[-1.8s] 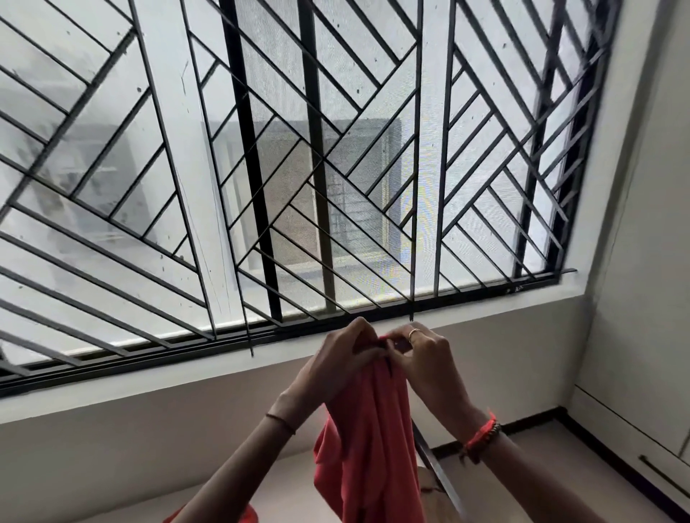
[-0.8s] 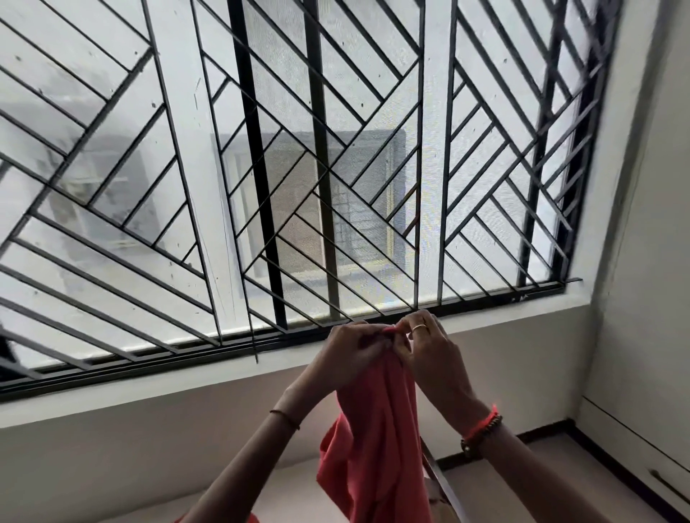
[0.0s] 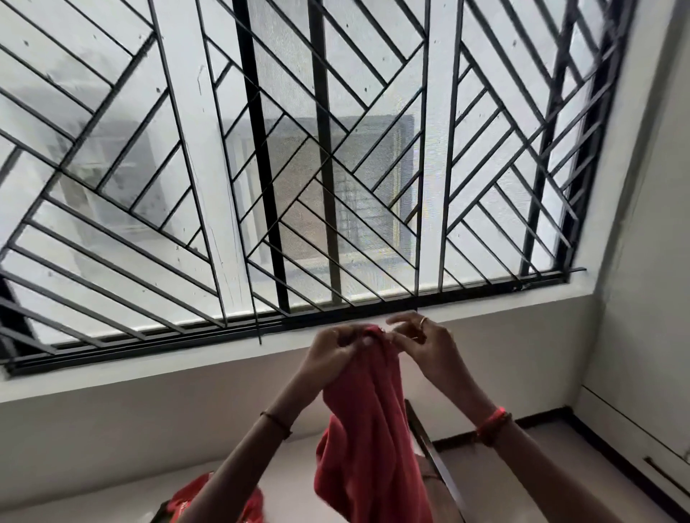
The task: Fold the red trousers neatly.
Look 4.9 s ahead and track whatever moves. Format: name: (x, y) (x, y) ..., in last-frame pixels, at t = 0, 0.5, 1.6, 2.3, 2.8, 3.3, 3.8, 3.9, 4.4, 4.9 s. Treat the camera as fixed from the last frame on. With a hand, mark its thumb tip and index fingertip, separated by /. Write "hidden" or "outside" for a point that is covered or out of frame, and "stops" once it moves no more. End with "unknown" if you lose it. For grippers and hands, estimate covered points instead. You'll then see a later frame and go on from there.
plain red polo shirt: (370, 437) (369, 465) (385, 497) (378, 466) (319, 416) (286, 394) (315, 396) (316, 406) (310, 408) (347, 434)
left hand: (369, 342)/(377, 326) (360, 360)/(365, 333) (336, 380)/(342, 396) (330, 421)/(336, 419) (302, 295)/(318, 284) (298, 284)/(314, 282) (298, 294)/(298, 303) (308, 296)/(311, 298) (345, 302)/(348, 292) (317, 348)/(317, 351)
right hand: (386, 336)/(385, 328) (383, 360)/(379, 348) (389, 389)/(385, 376) (390, 357)/(387, 343) (354, 419)/(366, 385) (331, 319)/(334, 306) (330, 326)/(327, 318) (306, 363)/(313, 354) (325, 329)/(324, 330) (319, 329)/(318, 324)

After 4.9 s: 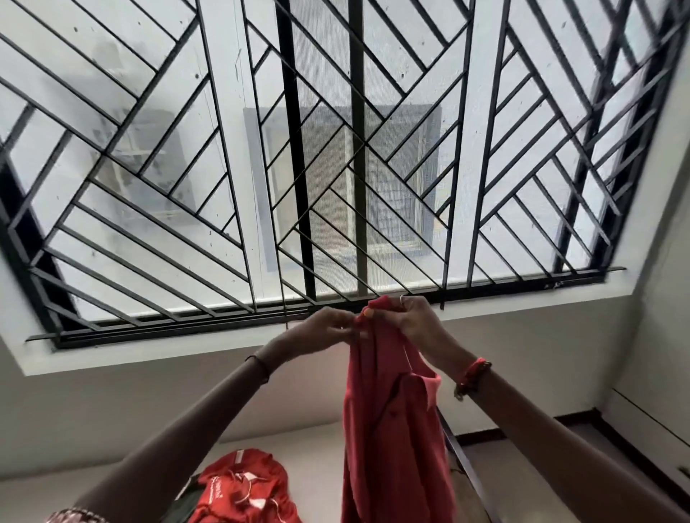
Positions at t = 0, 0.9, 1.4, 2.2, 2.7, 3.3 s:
plain red polo shirt: (394, 421) (353, 369) (364, 371) (388, 387) (372, 390) (378, 388)
left hand: (361, 334)/(361, 338) (347, 216)/(355, 220) (305, 224)/(319, 223) (323, 256)/(318, 272) (351, 280)/(349, 282) (366, 296)/(368, 287)
right hand: (366, 316)/(364, 311) (412, 354)/(409, 332) (435, 292)/(425, 283) (452, 260)/(453, 252) (410, 280)/(421, 283) (373, 282)/(375, 280)

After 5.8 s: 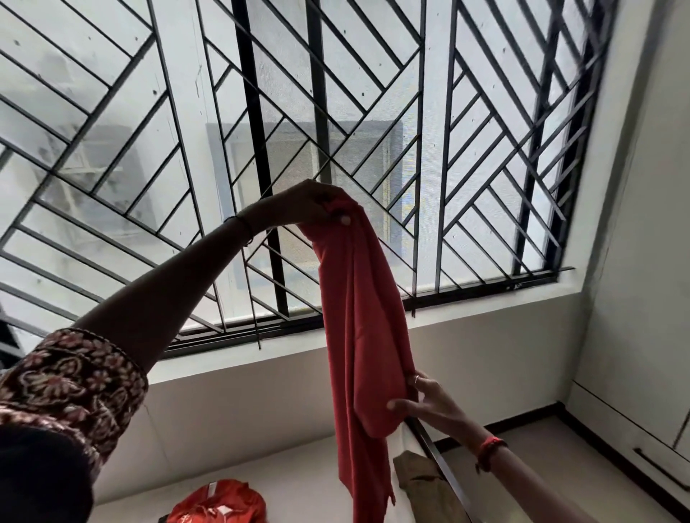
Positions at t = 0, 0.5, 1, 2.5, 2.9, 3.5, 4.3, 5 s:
plain red polo shirt: hidden (334, 362) (342, 384) (340, 328) (345, 489) outside outside outside

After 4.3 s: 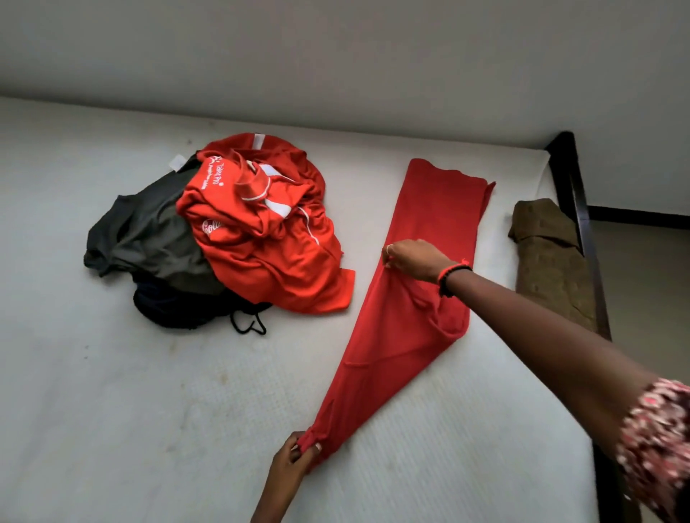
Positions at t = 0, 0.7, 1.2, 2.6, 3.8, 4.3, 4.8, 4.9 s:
plain red polo shirt: (415, 297) (409, 304) (416, 325) (417, 312) (418, 324) (418, 352) (415, 340) (415, 341)
left hand: (318, 453)/(320, 445) (328, 459)/(317, 450) (353, 448)/(329, 483) (366, 411)/(346, 371) (364, 429)/(376, 389) (385, 380)/(376, 386) (385, 347)/(381, 350) (382, 354)/(378, 360)
right hand: (392, 262)/(387, 261) (357, 437)/(343, 385) (352, 480)/(347, 425) (393, 346)/(408, 357) (403, 433)/(397, 379) (432, 412)/(424, 409) (434, 324)/(432, 322) (430, 330)/(427, 331)

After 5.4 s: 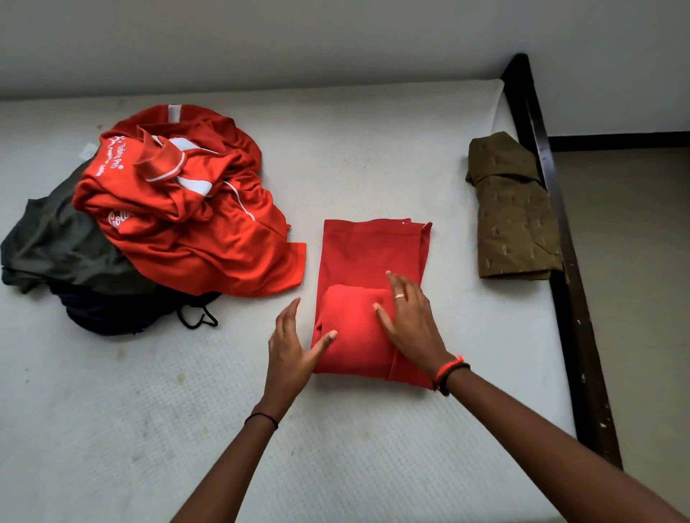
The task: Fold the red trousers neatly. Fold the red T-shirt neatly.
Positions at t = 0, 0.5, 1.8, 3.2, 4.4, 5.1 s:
plain red polo shirt: (369, 305) (372, 300) (370, 301) (528, 389) (545, 340) (545, 340)
left hand: (334, 333)/(299, 299) (323, 356)/(361, 322) (291, 294)/(292, 303) (523, 365)/(503, 358) (493, 339)/(495, 346) (209, 316)/(222, 318)
right hand: (376, 304)/(391, 272) (407, 374)/(389, 320) (363, 266)/(368, 245) (575, 383)/(534, 367) (539, 358)/(539, 344) (304, 299)/(303, 301)

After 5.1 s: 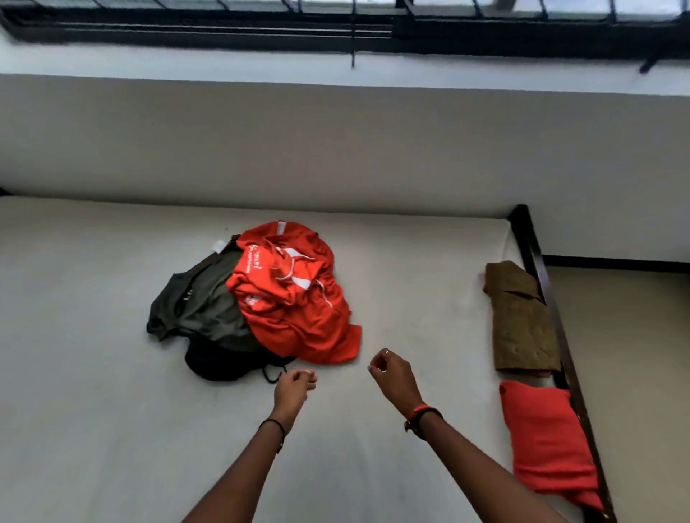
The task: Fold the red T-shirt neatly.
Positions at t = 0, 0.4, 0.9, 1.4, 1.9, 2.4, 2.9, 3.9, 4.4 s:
red T-shirt with white print: (292, 293) (292, 293) (287, 284) (312, 294) (485, 258) outside outside outside outside
left hand: (307, 374)/(316, 377) (258, 297)/(264, 298) (285, 274)/(278, 295) (343, 244)/(339, 244) outside unknown
right hand: (373, 370)/(373, 371) (288, 284)/(293, 296) (286, 300)/(288, 303) (370, 270)/(364, 279) outside unknown

